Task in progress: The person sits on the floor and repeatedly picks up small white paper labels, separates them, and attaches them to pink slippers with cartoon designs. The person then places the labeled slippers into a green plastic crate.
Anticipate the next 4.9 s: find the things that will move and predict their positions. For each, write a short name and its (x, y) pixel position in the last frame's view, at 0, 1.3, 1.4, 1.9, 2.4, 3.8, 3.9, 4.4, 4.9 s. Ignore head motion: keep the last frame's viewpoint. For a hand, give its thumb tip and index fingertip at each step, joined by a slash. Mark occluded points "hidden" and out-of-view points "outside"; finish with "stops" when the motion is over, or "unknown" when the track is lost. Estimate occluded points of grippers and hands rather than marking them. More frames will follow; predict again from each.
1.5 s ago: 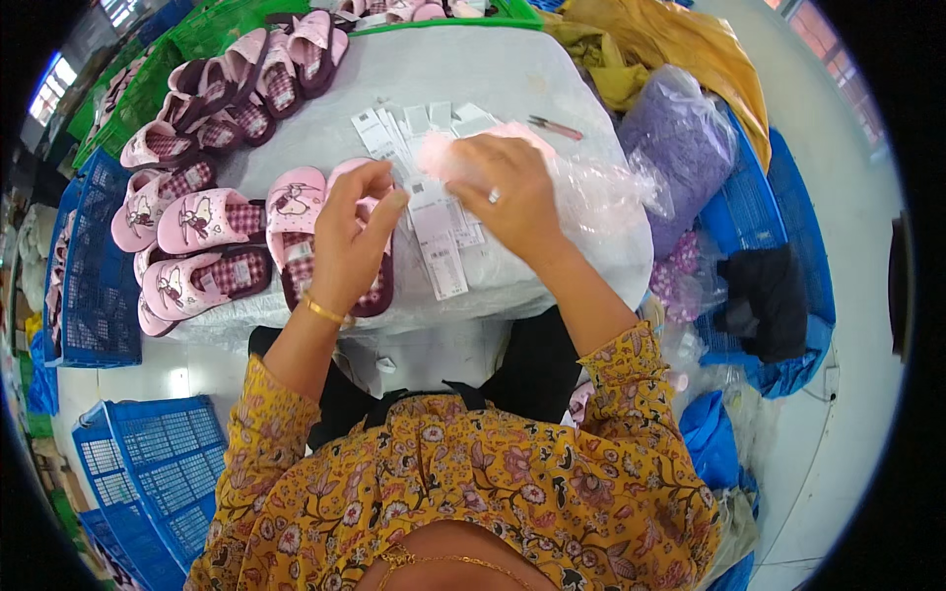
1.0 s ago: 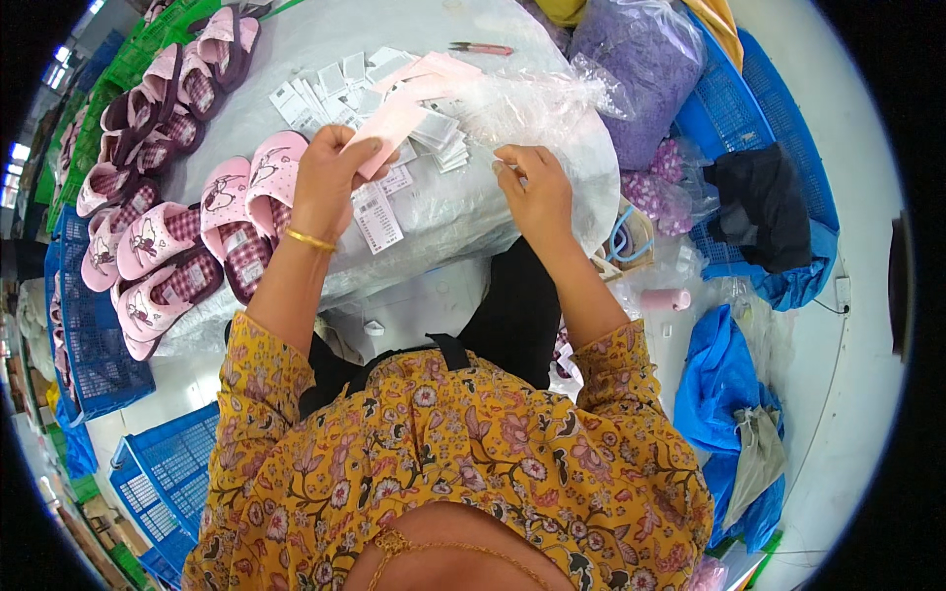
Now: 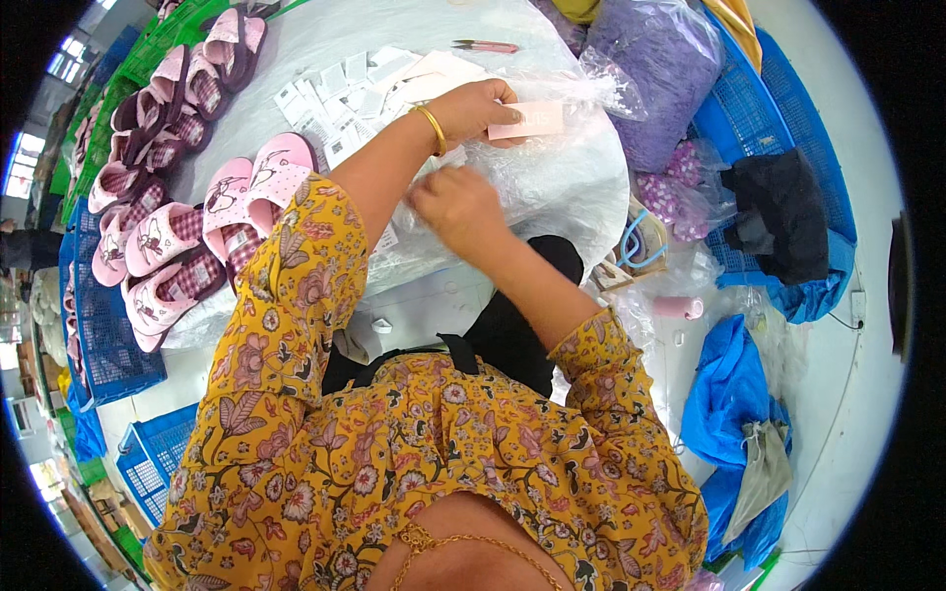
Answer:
pink paper hang tag: (526, 120) (489, 190) (490, 191) (487, 217) hidden hidden hidden hidden hidden
long white barcode label: (352, 202) (352, 202) (352, 202) (352, 202) (352, 202) (340, 222) (347, 231) (362, 223) (364, 235)
left hand: (522, 116)/(519, 111) (469, 200)/(466, 194) (467, 200)/(466, 195) (475, 224)/(478, 223) (488, 264)/(481, 263) (350, 268)/(357, 259) (358, 273)/(362, 267) (363, 280)/(363, 233) (369, 259)/(372, 239)
right hand: (420, 209)/(417, 202) (525, 198)/(524, 180) (526, 199)/(524, 183) (521, 212)/(523, 206) (493, 270)/(500, 261) (431, 234)/(429, 229) (416, 225)/(417, 221) (400, 225)/(401, 217) (399, 246)/(401, 233)

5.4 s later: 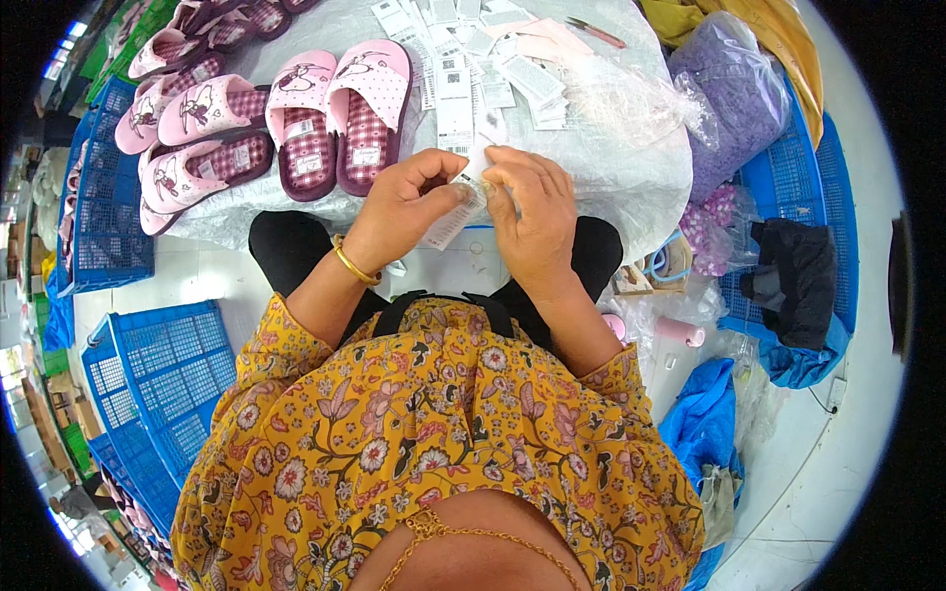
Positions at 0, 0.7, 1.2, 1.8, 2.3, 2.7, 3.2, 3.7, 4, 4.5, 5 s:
long white barcode label: (460, 199) (467, 208) (477, 195) (473, 211) (482, 207) (491, 198) (505, 203) (517, 209) (527, 215) (516, 189) (505, 219)
white printed text label: hidden hidden hidden hidden hidden hidden hidden hidden hidden (472, 101) (483, 161)
left hand: (461, 195)/(466, 177) (477, 178)/(480, 174) (479, 178)/(472, 172) (480, 197)/(479, 204) (491, 186)/(482, 184) (438, 37)/(437, 34) (488, 66)/(458, 49) (450, 43)/(435, 23) (422, 30)/(421, 12) (438, 130)/(445, 85) (467, 182)/(463, 141)
right hand: (489, 186)/(496, 172) (506, 176)/(512, 167) (501, 186)/(511, 166) (490, 212)/(494, 205) (494, 199)/(499, 187) (509, 192)/(510, 183) (516, 197)/(519, 188) (536, 189)/(538, 185) (555, 185)/(552, 179) (541, 167)/(544, 157) (524, 157)/(529, 148)

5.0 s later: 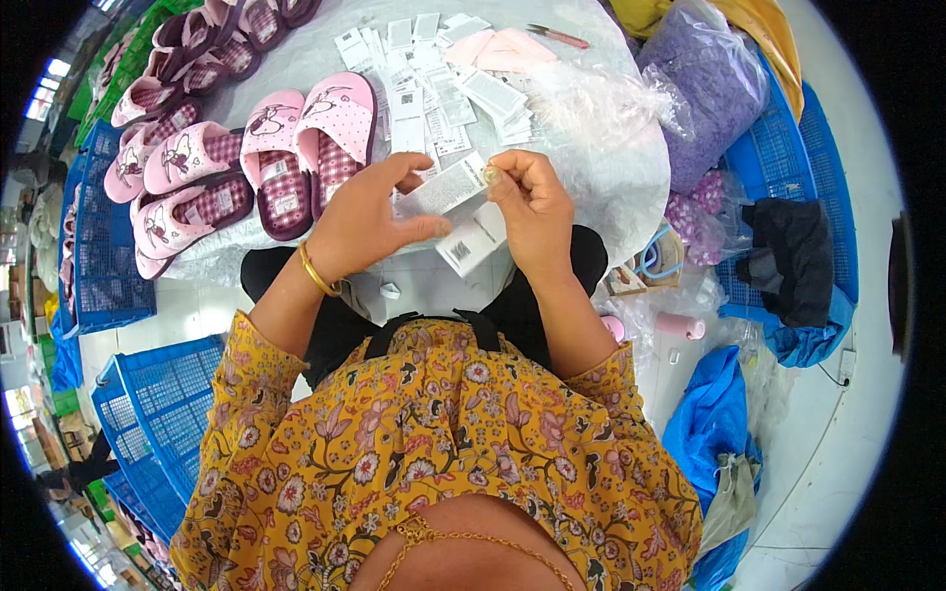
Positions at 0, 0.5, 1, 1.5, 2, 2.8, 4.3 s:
long white barcode label: (473, 241) (473, 220) (468, 234) (467, 248) (451, 261) (519, 252) (505, 276)
white printed text label: (449, 185) (461, 182) (469, 184) (465, 213) (452, 237) (493, 235) (492, 261)
left hand: (435, 207)/(428, 167) (449, 188)/(446, 180) (452, 195)/(449, 184) (456, 208)/(457, 209) (454, 214)/(456, 207) (450, 31)/(459, 20) (457, 99)/(468, 93)
right hand: (490, 176)/(494, 165) (478, 190)/(486, 171) (482, 197)/(485, 176) (474, 219)/(478, 211) (478, 228)/(483, 210) (504, 215)/(505, 205) (496, 240)/(496, 228)

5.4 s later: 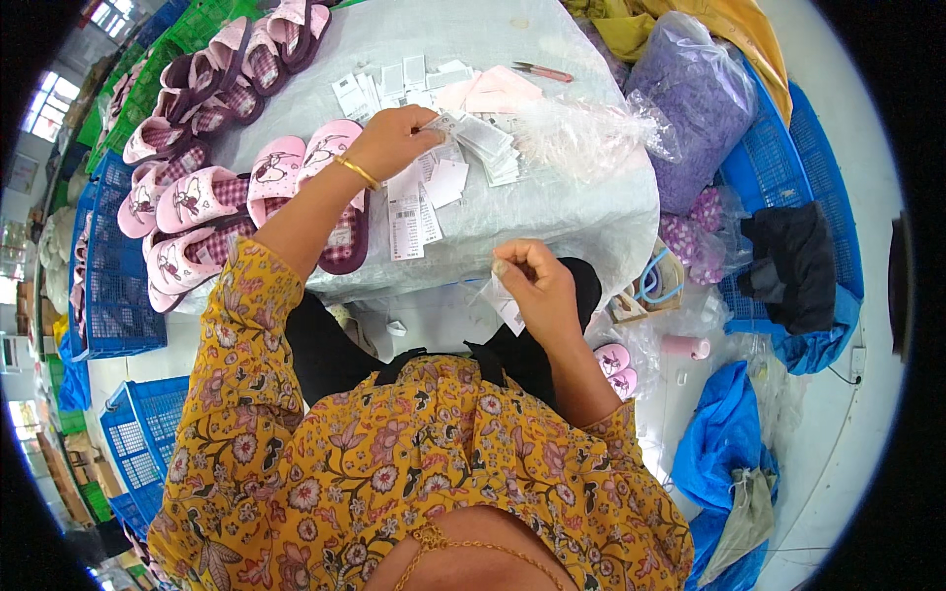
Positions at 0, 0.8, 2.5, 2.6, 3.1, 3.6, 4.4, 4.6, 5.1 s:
pink paper hang tag: hidden hidden hidden (376, 315) hidden hidden hidden hidden (358, 292)
long white barcode label: (506, 304) (496, 265) (405, 305) (397, 332) (318, 302) (344, 294) (342, 292) (339, 289) (335, 286)
white printed text label: (489, 291) (476, 271) (369, 310) (363, 334) (351, 346) (364, 329) (364, 327) (350, 312) hidden
small white label: (438, 123) (477, 197) hidden (376, 312) (346, 315) (374, 306) (369, 306) (363, 296) hidden
pink cartoon slipper: (276, 180) (276, 180) (276, 180) (276, 180) (276, 180) (276, 180) (276, 180) (276, 180) (287, 214)
left hand: (439, 138)/(439, 131) (475, 211)/(475, 192) (304, 215)/(304, 205) (279, 203)/(286, 192) (322, 193)/(326, 185) (322, 200)/(331, 194) (330, 196)/(337, 185) (321, 194)/(330, 176) (279, 202)/(280, 197)
right hand: (496, 266)/(498, 253) (492, 218)/(493, 202) (412, 317)/(411, 307) (401, 328)/(398, 314) (326, 219)/(332, 204) (350, 221)/(356, 203) (343, 209)/(353, 196) (341, 205)/(349, 196) (320, 193)/(323, 189)

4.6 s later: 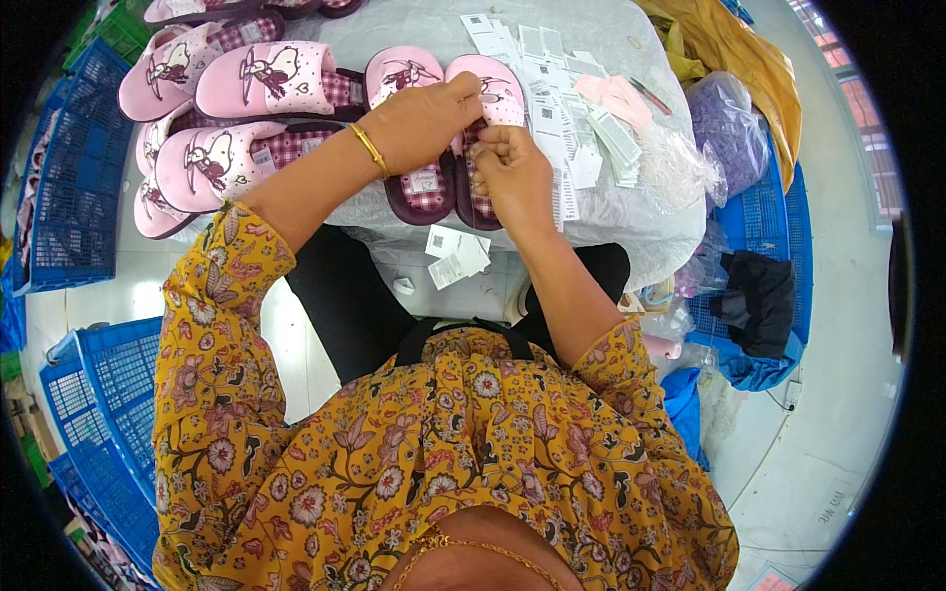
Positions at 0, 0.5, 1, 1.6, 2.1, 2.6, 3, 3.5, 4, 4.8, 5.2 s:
pink paper hang tag: hidden (479, 250) (479, 250) (479, 250) (479, 250) (479, 250) (479, 250) (479, 250) (485, 220) (496, 164) (509, 169)
long white barcode label: (449, 242) (445, 238) (445, 238) (445, 238) (445, 238) (445, 238) (445, 238) (445, 238) (454, 250) (478, 200) (467, 196)
white printed text label: (451, 270) hidden hidden hidden hidden hidden hidden hidden hidden (472, 233) (466, 231)
left hand: (449, 128)/(468, 113) (425, 121)/(433, 116) (420, 128)/(432, 118) (421, 130)/(433, 121) (424, 133)/(434, 123) (428, 130)/(435, 121) (428, 122)/(435, 115) (430, 102)/(437, 89) (431, 105)/(430, 94) (458, 113)/(461, 117) (465, 149)/(473, 139)
right hand: (475, 150)/(481, 143) (476, 130)/(476, 126) (451, 150)/(465, 126) (456, 147)/(457, 122) (454, 148)/(457, 122) (457, 134)/(459, 115) (454, 141)/(461, 116) (494, 247)/(484, 230) (488, 245)/(485, 236) (483, 160)/(494, 132) (483, 156)/(499, 129)

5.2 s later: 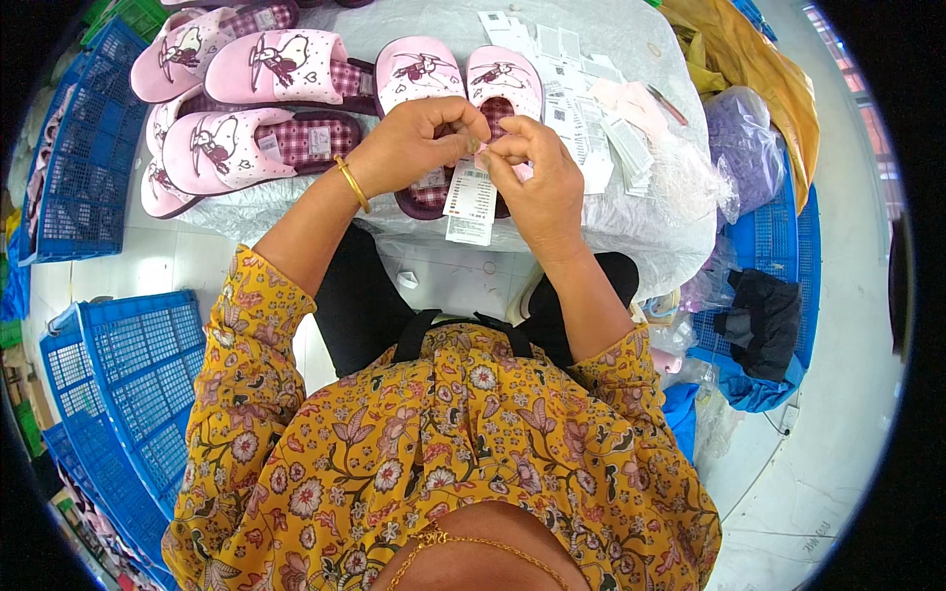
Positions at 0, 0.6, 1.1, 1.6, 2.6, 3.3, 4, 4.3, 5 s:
long white barcode label: (471, 195) (473, 198) (464, 215) (467, 218) (534, 227) hidden hidden hidden hidden
pink cartoon slipper: (421, 124) (421, 124) (421, 124) (421, 124) (468, 137) hidden hidden hidden hidden
pink cartoon slipper: (504, 120) (504, 120) (504, 120) (504, 120) (535, 117) hidden hidden hidden hidden
pink cartoon slipper: (288, 69) (288, 69) (288, 69) (288, 69) (288, 69) (288, 69) (288, 69) (288, 69) (250, 77)
left hand: (473, 147)/(482, 138) (471, 152)/(473, 147) (465, 165)/(463, 158) (475, 162)/(474, 159) (387, 138)/(380, 136) (401, 152)/(395, 142) (410, 155)/(405, 142) (414, 154)/(408, 141) (207, 169)/(174, 164)
right hand: (491, 156)/(508, 129) (491, 157)/(503, 133) (477, 175)/(477, 149) (487, 170)/(492, 145) (522, 122)/(528, 102) outside outside (339, 48)/(334, 16) (292, 124)/(267, 71)

